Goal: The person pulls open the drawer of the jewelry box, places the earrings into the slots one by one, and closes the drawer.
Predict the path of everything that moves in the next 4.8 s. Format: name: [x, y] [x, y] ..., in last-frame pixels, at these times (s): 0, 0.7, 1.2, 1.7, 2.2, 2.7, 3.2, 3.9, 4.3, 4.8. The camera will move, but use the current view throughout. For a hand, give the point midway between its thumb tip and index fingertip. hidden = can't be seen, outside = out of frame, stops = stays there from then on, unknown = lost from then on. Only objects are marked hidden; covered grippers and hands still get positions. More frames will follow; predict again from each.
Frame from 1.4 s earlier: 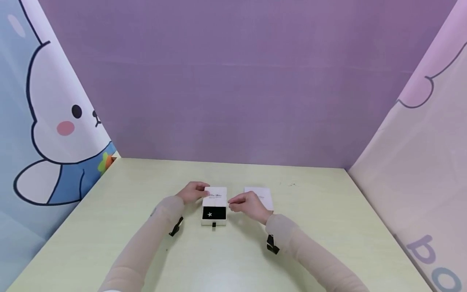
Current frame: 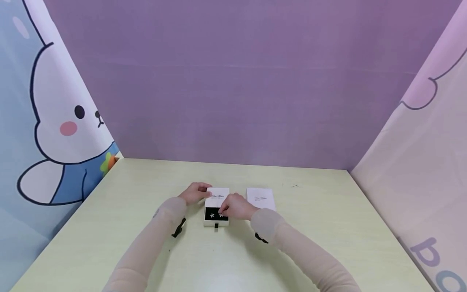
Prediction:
right hand: [220, 215] [219, 216] [219, 217] [218, 216] [224, 220] [220, 231] [212, 228] [211, 226] [212, 224] [212, 222]

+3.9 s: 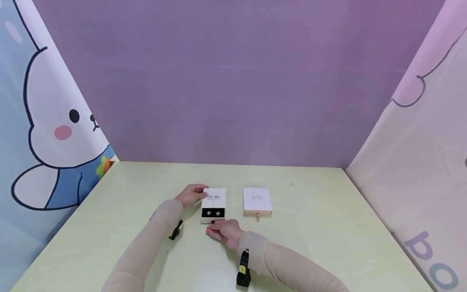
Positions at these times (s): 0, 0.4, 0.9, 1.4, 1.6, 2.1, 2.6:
right hand: [208, 226] [208, 224] [209, 222] [209, 219] [210, 218] stops

